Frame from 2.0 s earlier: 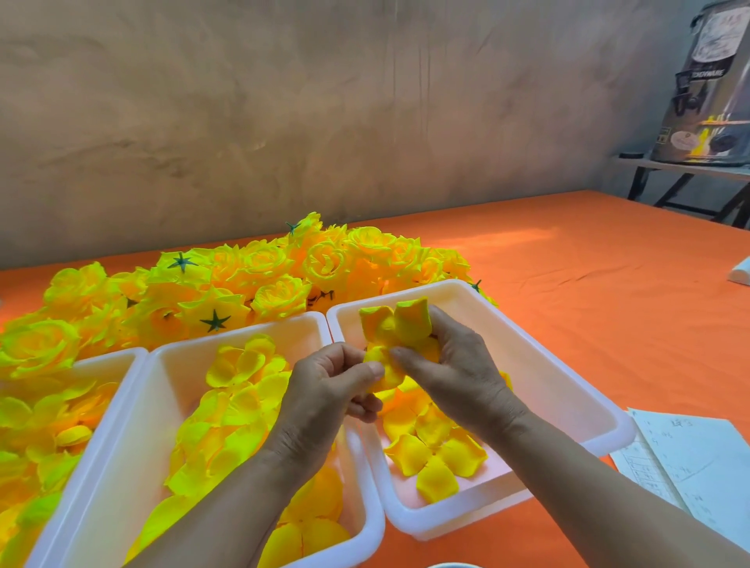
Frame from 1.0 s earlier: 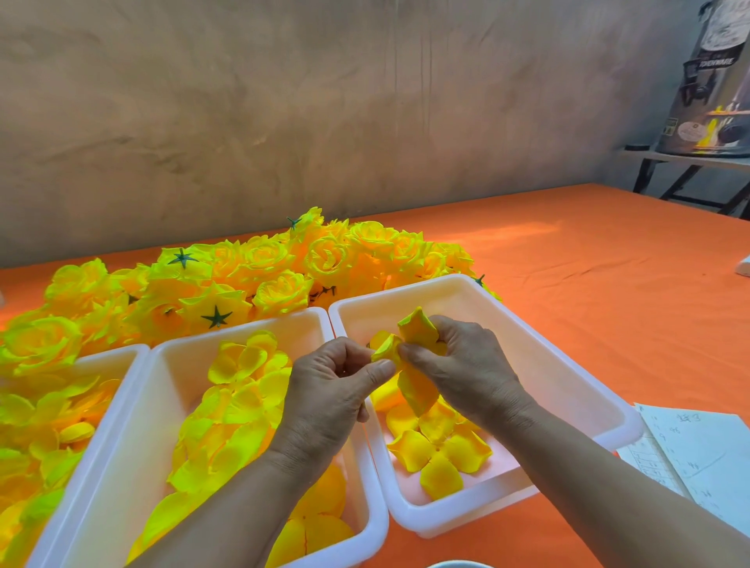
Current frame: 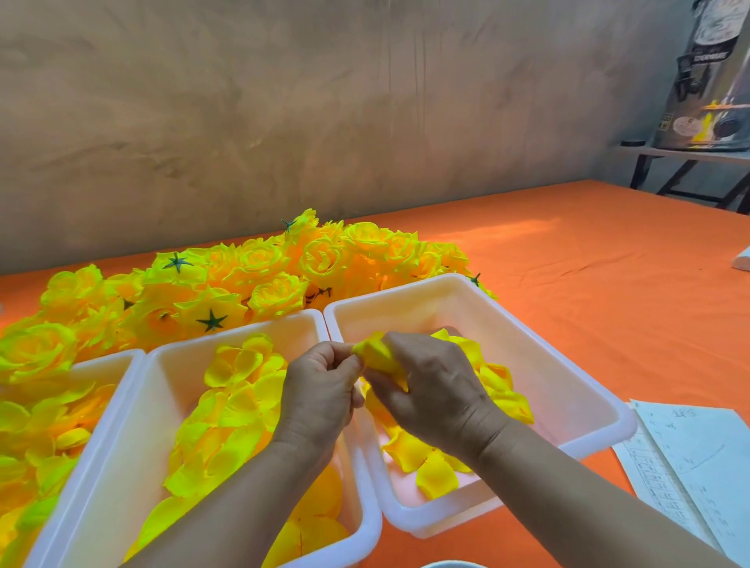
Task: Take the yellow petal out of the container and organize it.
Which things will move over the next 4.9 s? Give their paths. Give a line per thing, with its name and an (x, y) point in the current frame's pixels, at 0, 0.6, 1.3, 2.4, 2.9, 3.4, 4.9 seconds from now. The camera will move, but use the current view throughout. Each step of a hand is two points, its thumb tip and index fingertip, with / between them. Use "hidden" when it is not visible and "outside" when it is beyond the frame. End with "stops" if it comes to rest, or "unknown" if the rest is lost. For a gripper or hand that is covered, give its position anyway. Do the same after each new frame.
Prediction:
stack of yellow fabric petals: (380, 356) (380, 347) (372, 352) (374, 364) stops
left hand: (361, 355)/(364, 359) (343, 338)/(343, 339) (356, 342)/(364, 334) (374, 372)/(378, 338) (372, 370)/(377, 344) (361, 346)/(369, 353) (367, 350)/(376, 346)
right hand: (363, 368)/(378, 366) (396, 324)/(391, 342) (388, 328)/(390, 323) (385, 332)/(393, 339) unknown

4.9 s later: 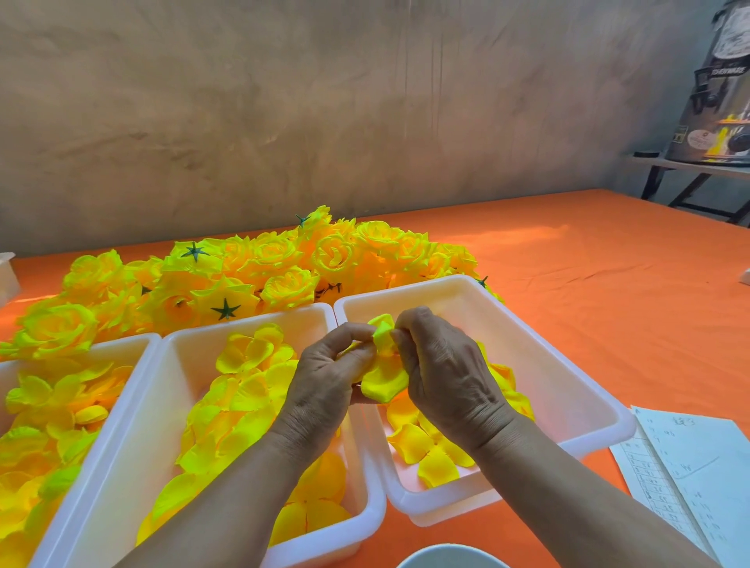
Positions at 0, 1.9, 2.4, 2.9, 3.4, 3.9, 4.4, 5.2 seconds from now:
stack of yellow fabric petals: (383, 361) (387, 348) (382, 347) (395, 357) (394, 356) (371, 346) (374, 346) (378, 351)
yellow four-lobed petal: hidden hidden hidden (432, 339) (443, 334) (490, 292) (430, 374) hidden
left hand: (377, 343)/(386, 340) (347, 316)/(387, 325) (387, 361)/(394, 351) (369, 346)/(383, 348) (363, 345)/(378, 349) (356, 355)/(366, 340) (372, 361)/(369, 336) (366, 357)/(382, 334)

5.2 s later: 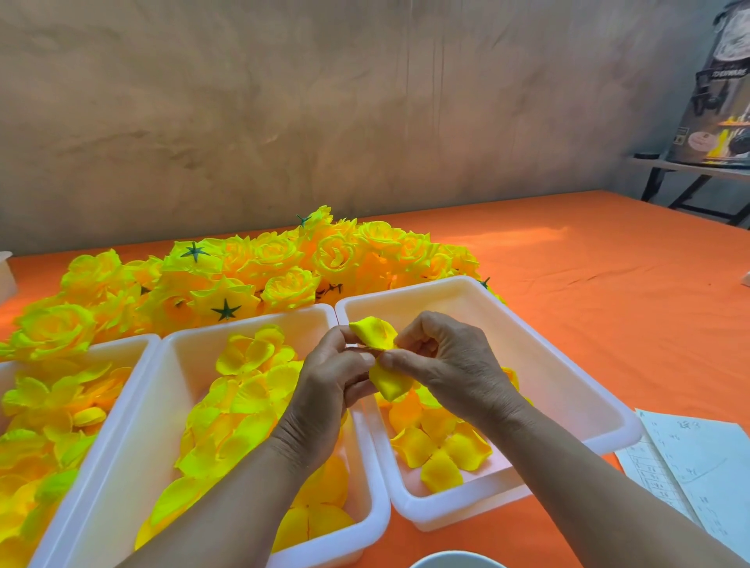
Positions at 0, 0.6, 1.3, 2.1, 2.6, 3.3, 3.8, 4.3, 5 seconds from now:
stack of yellow fabric petals: (381, 354) (374, 332) (385, 349) (369, 349) (384, 342) (375, 351) (384, 357) (375, 356) (379, 350)
yellow four-lobed petal: hidden hidden hidden hidden hidden hidden hidden (400, 330) (423, 313)
left hand: (369, 360)/(386, 336) (364, 349)/(367, 334) (385, 366)/(380, 341) (375, 346)/(371, 325) (387, 355)/(386, 339) (359, 336)/(388, 343) (386, 360)/(386, 341) (384, 364)/(388, 336) (376, 339)/(387, 334)
right hand: (380, 358)/(396, 351) (373, 360)/(370, 347) (391, 331)/(384, 339) (373, 363)/(367, 326) (374, 353)/(389, 337) (364, 381)/(391, 365) (381, 346)/(392, 352) (412, 314)/(413, 332) (445, 296)/(442, 320)

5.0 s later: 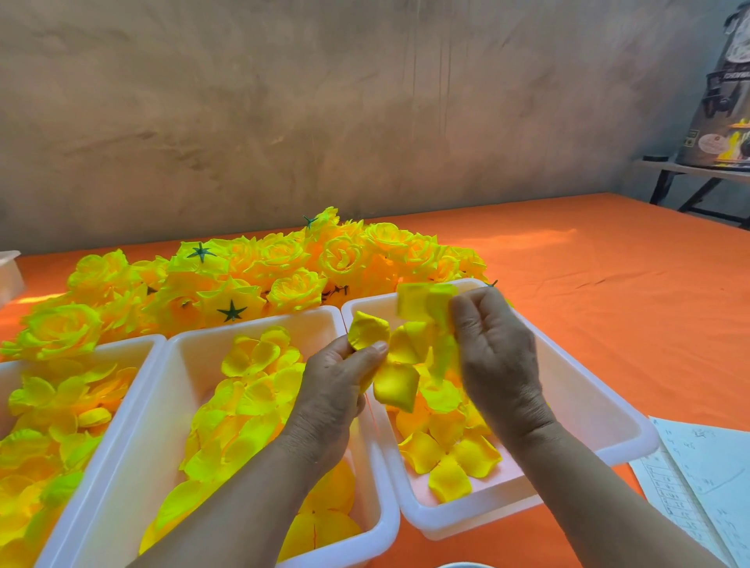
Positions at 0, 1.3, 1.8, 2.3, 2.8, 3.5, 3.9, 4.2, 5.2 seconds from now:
stack of yellow fabric petals: (388, 354) (424, 370) (422, 372) (421, 379) (442, 405) (416, 383) (403, 372) (428, 384) (411, 389)
yellow four-lobed petal: (434, 316) (452, 335) hidden hidden hidden hidden hidden hidden hidden
yellow four-lobed petal: hidden hidden hidden hidden (506, 344) (522, 332) hidden hidden hidden
left hand: (385, 342)/(396, 337) (400, 376)/(439, 378) (450, 417)/(439, 419) (423, 383)/(404, 415) (432, 413)/(409, 427) (405, 398)/(397, 417) (415, 375)/(411, 409) (410, 400)/(429, 401) (415, 437)/(433, 356)
right hand: (456, 299)/(453, 324) (467, 322)/(465, 348) (442, 345)/(447, 364) (426, 398)/(427, 390) (529, 323)/(520, 338) (542, 314)/(527, 304) (421, 420)/(404, 364) (463, 352)/(457, 339) (399, 422)/(425, 395)

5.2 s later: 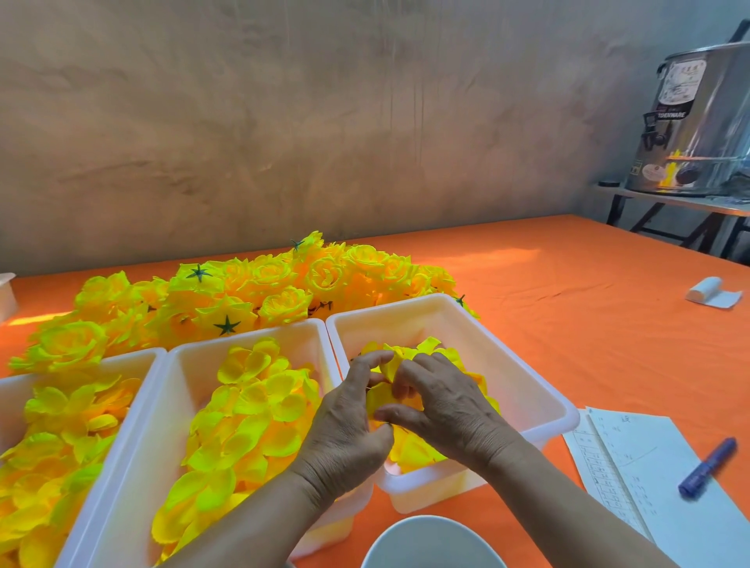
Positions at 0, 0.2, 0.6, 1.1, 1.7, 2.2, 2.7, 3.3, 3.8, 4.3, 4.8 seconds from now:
stack of yellow fabric petals: (382, 384) (382, 385) (380, 387) (380, 392) (387, 385) (391, 377) (399, 374) (401, 368) (397, 372) (386, 364) (373, 367)
yellow four-lobed petal: hidden hidden hidden hidden hidden hidden hidden hidden hidden (455, 352) (448, 335)
left hand: (386, 424)/(399, 356) (389, 420)/(399, 359) (380, 426)/(395, 360) (380, 425)/(398, 365) (392, 405)/(392, 356) (365, 389)/(387, 387) (393, 387)/(394, 385) (377, 381)/(404, 368) (377, 381)/(401, 362) (358, 379)/(387, 353) (350, 380)/(385, 378)
right hand: (372, 411)/(395, 390) (375, 409)/(393, 395) (371, 408)/(391, 394) (379, 400)/(390, 396) (399, 376)/(407, 390) (422, 350)/(421, 368) (406, 374)/(421, 382) (414, 369)/(426, 380) (416, 368)/(435, 379) (453, 338)/(450, 344) (455, 331)/(453, 329)

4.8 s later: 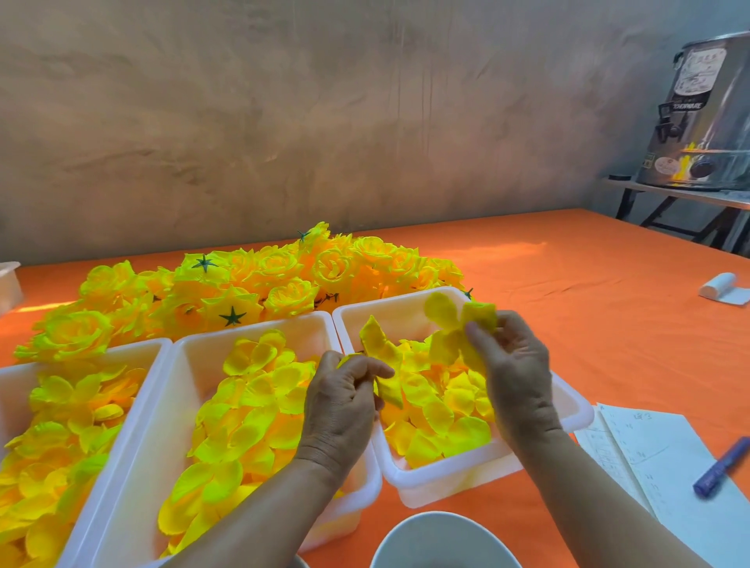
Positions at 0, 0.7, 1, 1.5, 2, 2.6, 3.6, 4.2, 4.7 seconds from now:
stack of yellow fabric petals: (382, 361) (399, 366) (390, 361) (383, 363) (369, 356) (371, 360) (386, 360) (389, 358) (400, 358)
yellow four-lobed petal: hidden hidden hidden (482, 326) (417, 351) (479, 359) (479, 359) (479, 359) hidden
left hand: (359, 373)/(395, 372) (392, 371)/(400, 389) (378, 373)/(385, 380) (357, 362)/(370, 369) (381, 360)/(380, 365) (370, 370)/(374, 356) (404, 393)/(402, 380) (399, 391)/(398, 379) (407, 392)/(402, 382)
right hand: (467, 324)/(465, 323) (410, 384)/(428, 379) (391, 386)/(425, 386) (495, 307)/(492, 325) (423, 347)/(430, 356) (407, 408)/(384, 370) (407, 373)/(400, 366) (405, 371)/(397, 371) (405, 378)/(410, 378)

